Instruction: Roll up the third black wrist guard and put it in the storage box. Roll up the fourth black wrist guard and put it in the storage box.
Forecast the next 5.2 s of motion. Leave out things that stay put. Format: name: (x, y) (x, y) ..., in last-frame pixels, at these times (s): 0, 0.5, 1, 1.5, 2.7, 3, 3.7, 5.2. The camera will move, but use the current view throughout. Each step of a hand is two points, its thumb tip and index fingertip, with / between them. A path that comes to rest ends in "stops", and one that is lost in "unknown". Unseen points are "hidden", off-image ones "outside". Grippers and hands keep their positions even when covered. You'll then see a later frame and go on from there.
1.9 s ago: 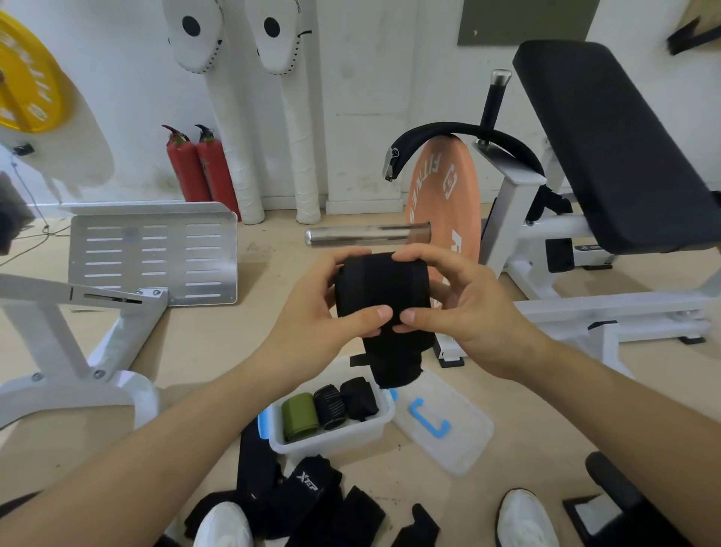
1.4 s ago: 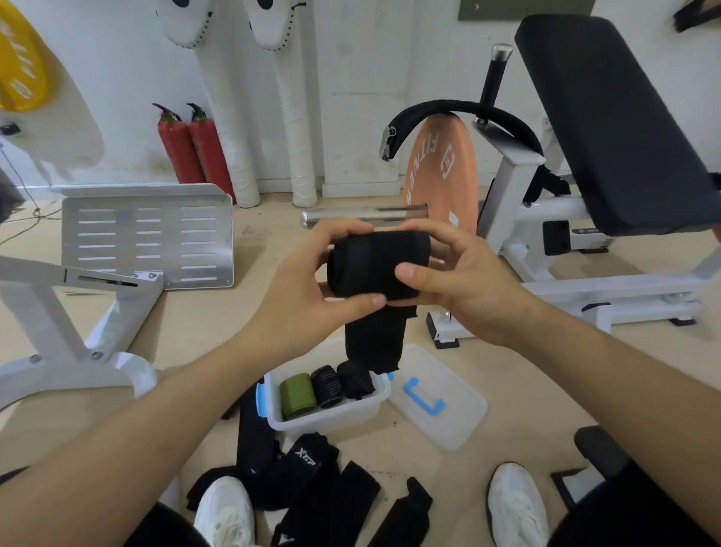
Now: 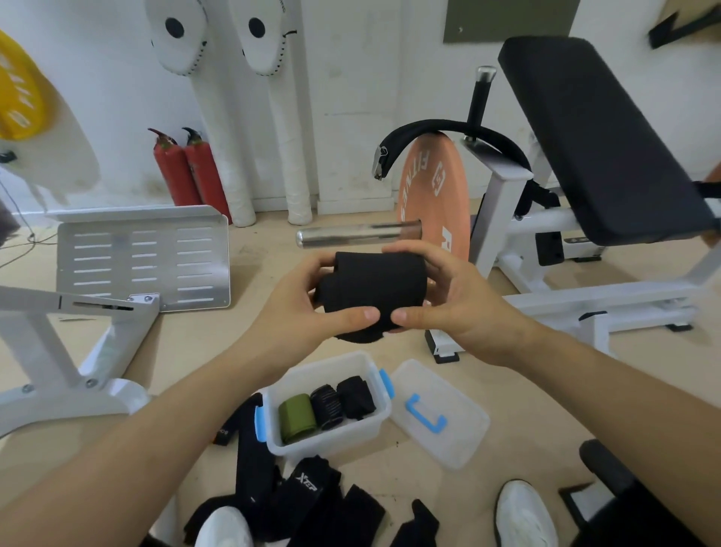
plain black rolled wrist guard: (375, 289) (373, 287) (362, 304) (374, 301) (306, 412) (309, 432) (308, 434) (302, 432)
left hand: (373, 316)/(357, 262) (376, 310)/(358, 253) (361, 278)/(362, 290) (374, 315)/(355, 274) (305, 425)/(306, 395) (308, 439)/(316, 421) (304, 439)/(309, 425) (314, 513)/(295, 468)
right hand: (393, 320)/(385, 255) (396, 282)/(384, 258) (388, 310)/(375, 268) (391, 300)/(383, 257) (373, 407)/(369, 385) (376, 406)/(372, 390) (373, 406)/(371, 390) (372, 542)/(354, 488)

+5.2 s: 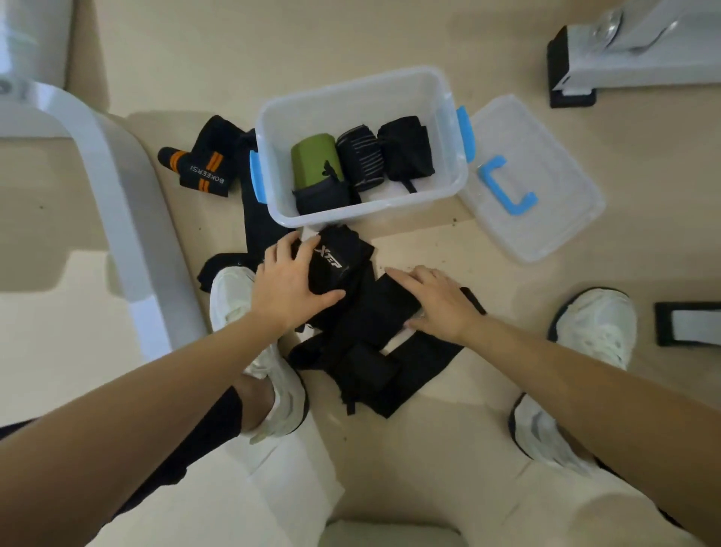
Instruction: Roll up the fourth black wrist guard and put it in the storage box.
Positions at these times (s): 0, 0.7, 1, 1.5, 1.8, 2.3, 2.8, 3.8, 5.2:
black XTEP wrist guard: (336, 257) (305, 260) (339, 267) (339, 267) (339, 267) (353, 277) (362, 279) (353, 287) hidden
black XTEP wrist guard: (383, 310) (468, 241) (471, 249) (477, 257) (466, 255) (442, 263) (435, 265) (431, 267) hidden
loose plain black wrist guard: (394, 370) (394, 370) (394, 370) (447, 341) (440, 353) (440, 363) stops
left hand: (338, 292)/(314, 239) (302, 267)/(271, 233) (379, 321)/(374, 274) (405, 330)/(406, 306) (405, 349)/(388, 322) (351, 284)/(335, 253) (366, 276)/(356, 269) (361, 277)/(359, 277) unknown
right hand: (404, 321)/(390, 267) (518, 214)/(541, 212) (533, 197)/(532, 207) (537, 236)/(542, 211) (498, 276)/(515, 252) (454, 296)/(471, 283) (447, 291)/(468, 276) (438, 286)/(434, 277) unknown

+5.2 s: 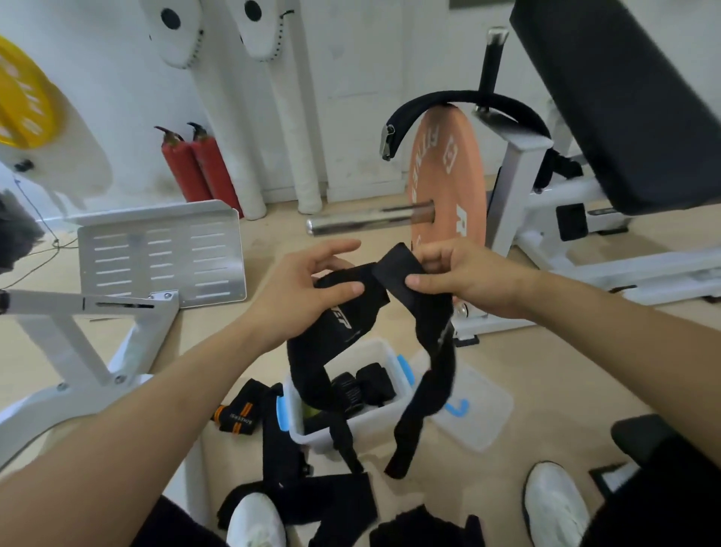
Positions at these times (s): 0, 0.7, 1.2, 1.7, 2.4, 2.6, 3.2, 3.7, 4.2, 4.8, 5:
black XTEP wrist guard: (333, 324) (377, 288) (396, 298) (379, 296) (339, 274) (333, 262) (315, 260) (342, 279) (368, 298) (364, 304) (365, 298)
black XTEP wrist guard: (431, 333) (419, 313) (440, 320) (423, 323) (404, 341) (384, 340) (377, 343) (385, 364) (386, 380) stops
left hand: (359, 284)/(358, 243) (354, 247)/(357, 249) (321, 247)/(311, 253) (348, 259)/(360, 274) (313, 240)/(311, 223) (299, 234)/(298, 217) (279, 238)/(273, 218) (313, 238)/(310, 222) (352, 256)/(327, 198) (348, 263)/(347, 253) (348, 261)/(353, 255)
right hand: (409, 281)/(393, 276) (410, 248)/(392, 251) (417, 264)/(410, 273) (410, 263)/(396, 262) (377, 276)/(366, 278) (358, 284)/(352, 292) (349, 290)/(365, 272) (365, 297)/(359, 282) (381, 267)/(377, 255) (371, 292)/(361, 226) (367, 298)/(351, 241)

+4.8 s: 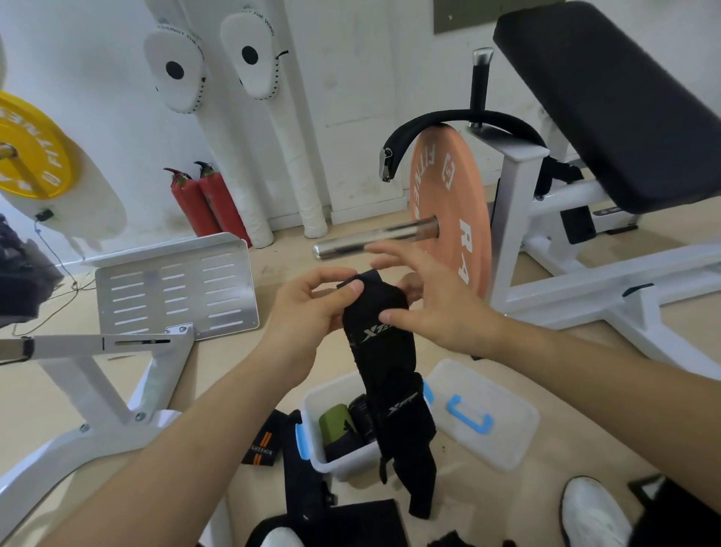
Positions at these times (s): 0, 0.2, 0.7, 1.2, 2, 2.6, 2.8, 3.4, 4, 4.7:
black XTEP wrist guard: (376, 327) (376, 321) (382, 318) (365, 287) (389, 300) (384, 289) (378, 286) (390, 306) (375, 287) (385, 299)
black XTEP wrist guard: (404, 406) (404, 402) (399, 391) (394, 368) (401, 392) (395, 365) (393, 373) (409, 384) (387, 372) (390, 387)
left hand: (357, 287)/(355, 277) (357, 286)/(361, 279) (378, 307)/(372, 286) (354, 276)/(352, 273) (355, 286)/(364, 267) (385, 297)/(376, 264) (377, 286)/(372, 264) (384, 321)/(384, 281) (370, 297)/(375, 257) (372, 297)/(390, 274)
right hand: (382, 314)/(367, 251) (379, 320)/(359, 266) (384, 293)/(378, 283) (371, 297)/(379, 254) (393, 295)/(387, 268) (401, 276)/(395, 255) (401, 262)/(382, 261) (397, 283)/(391, 271) (407, 264)/(392, 269) (399, 286)/(379, 297)

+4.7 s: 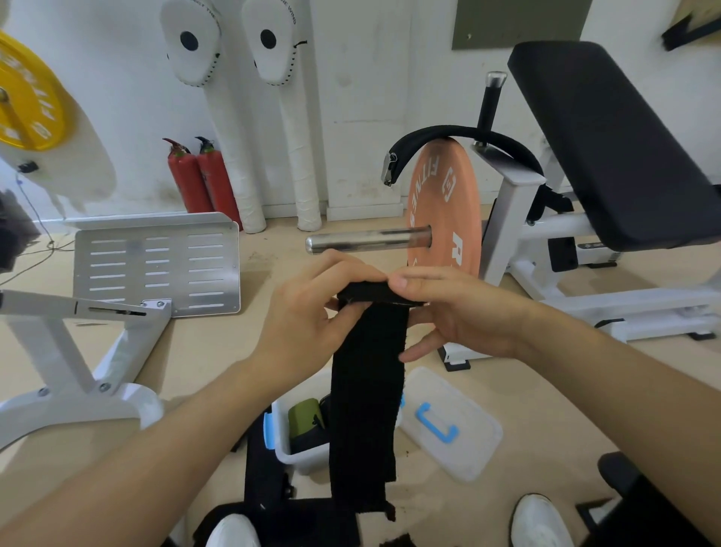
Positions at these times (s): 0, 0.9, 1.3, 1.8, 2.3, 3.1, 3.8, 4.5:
black XTEP wrist guard: (367, 383) (372, 352) (365, 346) (361, 353) (381, 328) (374, 314) (377, 325) (378, 313)
left hand: (362, 294)/(383, 274) (365, 302)/(364, 271) (365, 300)/(363, 266) (369, 310)/(371, 269) (376, 300)/(372, 273) (367, 318)/(363, 259) (365, 295)/(374, 280) (379, 314)/(359, 255)
right hand: (390, 287)/(368, 295) (381, 322)/(378, 266) (373, 318)/(369, 271) (389, 283)/(368, 274) (389, 306)/(384, 266) (391, 276)/(368, 281) (390, 323)/(380, 276) (391, 300)/(382, 260)

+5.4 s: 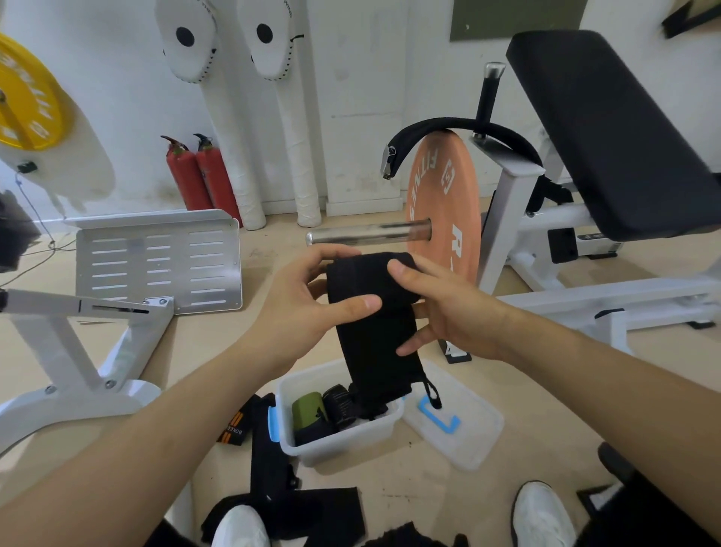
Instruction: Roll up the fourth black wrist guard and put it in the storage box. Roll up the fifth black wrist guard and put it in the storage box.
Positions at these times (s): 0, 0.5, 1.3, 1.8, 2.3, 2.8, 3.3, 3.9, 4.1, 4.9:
black XTEP wrist guard: (373, 288) (379, 280) (381, 285) (374, 288) (380, 289) (366, 308) (377, 338) (355, 364) (338, 342) (366, 404)
black XTEP wrist guard: (375, 307) (379, 295) (380, 296) (374, 290) (380, 289) (366, 308) (377, 338) (355, 364) (338, 342) (366, 404)
left hand: (375, 304)/(356, 257) (372, 275)/(365, 267) (378, 310)/(361, 252) (368, 287)/(364, 261) (388, 322)/(362, 242) (369, 277)/(367, 287) (382, 368)/(382, 299) (356, 371)/(349, 340) (343, 347)/(338, 331) (364, 417)/(361, 400)
right hand: (389, 266)/(368, 269) (393, 298)/(387, 241) (395, 269)/(377, 263) (391, 311)/(384, 259) (391, 278)/(379, 258) (382, 329)/(372, 271) (381, 321)/(362, 307) (364, 375)/(353, 322) (359, 341)/(357, 302) (394, 410)/(394, 380)

